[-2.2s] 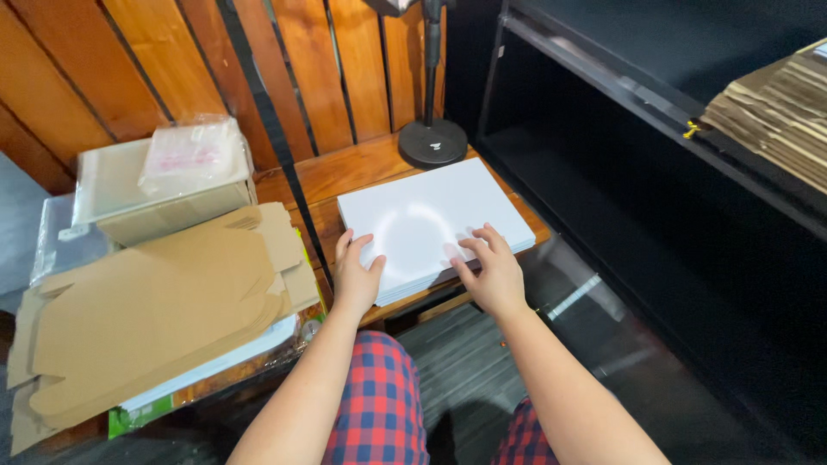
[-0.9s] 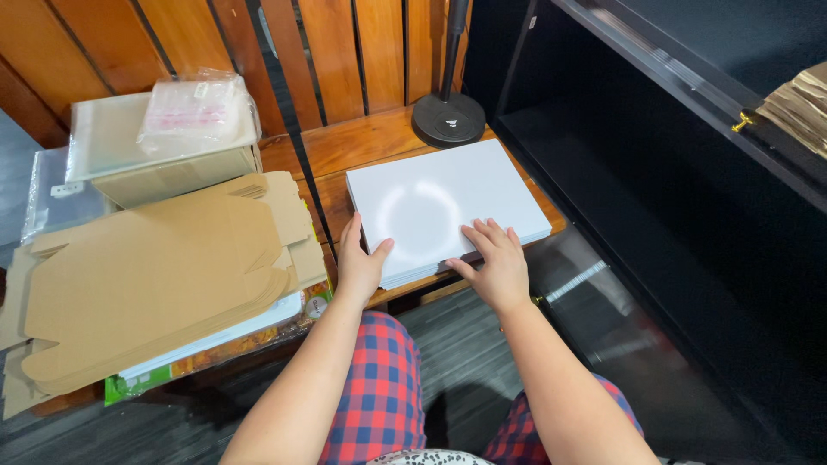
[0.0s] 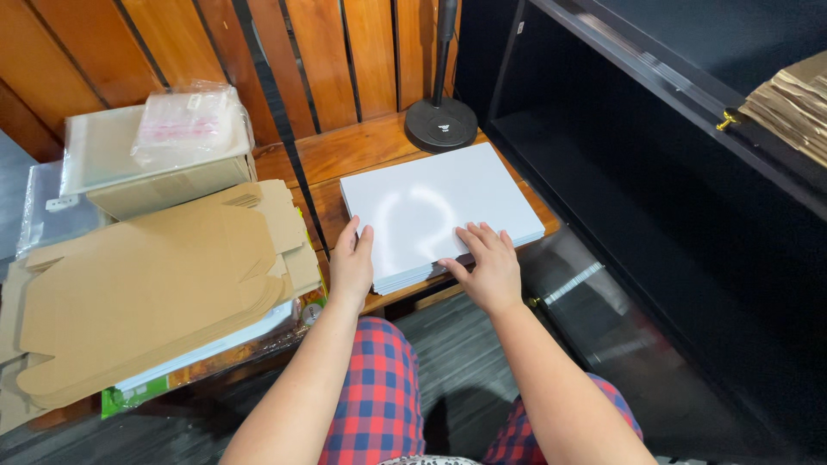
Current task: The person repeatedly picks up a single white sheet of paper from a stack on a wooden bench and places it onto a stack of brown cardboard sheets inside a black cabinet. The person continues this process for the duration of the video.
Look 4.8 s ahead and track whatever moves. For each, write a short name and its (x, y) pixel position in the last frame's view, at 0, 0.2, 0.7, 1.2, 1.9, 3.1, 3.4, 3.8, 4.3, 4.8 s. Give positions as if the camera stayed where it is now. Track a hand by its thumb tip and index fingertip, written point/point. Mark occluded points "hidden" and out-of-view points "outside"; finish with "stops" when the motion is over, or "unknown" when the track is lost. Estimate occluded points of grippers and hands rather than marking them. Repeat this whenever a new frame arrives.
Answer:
white sheet of paper: (441, 209) (441, 208) (441, 208) (441, 208) (441, 211) (465, 214) (467, 207) (470, 205) (473, 202) (475, 199)
left hand: (368, 228)/(354, 220) (367, 226)/(354, 219) (365, 227)/(364, 229) (370, 229)/(372, 234) (375, 250)/(371, 246) (396, 252)/(386, 244) (403, 255)/(397, 249) (414, 260)/(407, 253) (421, 251)/(405, 240) (426, 246)/(413, 223)
right hand: (441, 263)/(458, 231) (443, 259)/(459, 231) (441, 267)/(458, 237) (404, 261)/(401, 278) (391, 280)/(397, 293) (506, 286)/(505, 293) (522, 275)/(521, 276) (535, 264)/(536, 261) (541, 257)/(541, 253) (542, 255)/(548, 238)

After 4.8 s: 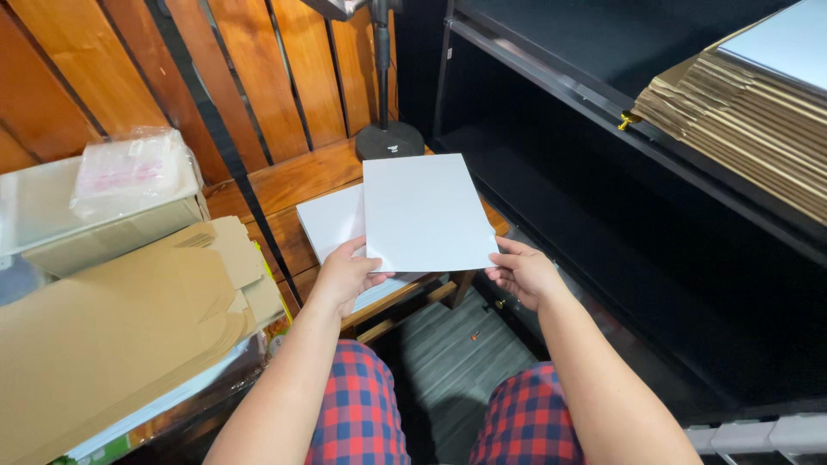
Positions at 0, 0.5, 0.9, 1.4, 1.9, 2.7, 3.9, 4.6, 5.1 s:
white sheet of paper: (424, 212) (434, 164) (510, 79) outside outside outside outside outside outside
left hand: (380, 261)/(366, 241) (381, 216)/(366, 181) (425, 146)/(406, 100) (633, 38)/outside (802, 20)/outside (784, 37)/(780, 18) (767, 38)/(744, 32) (770, 35)/(744, 36) (777, 36)/(755, 33)
right hand: (489, 256)/(494, 240) (510, 218)/(515, 198) (608, 157)/(616, 125) outside outside outside outside outside outside

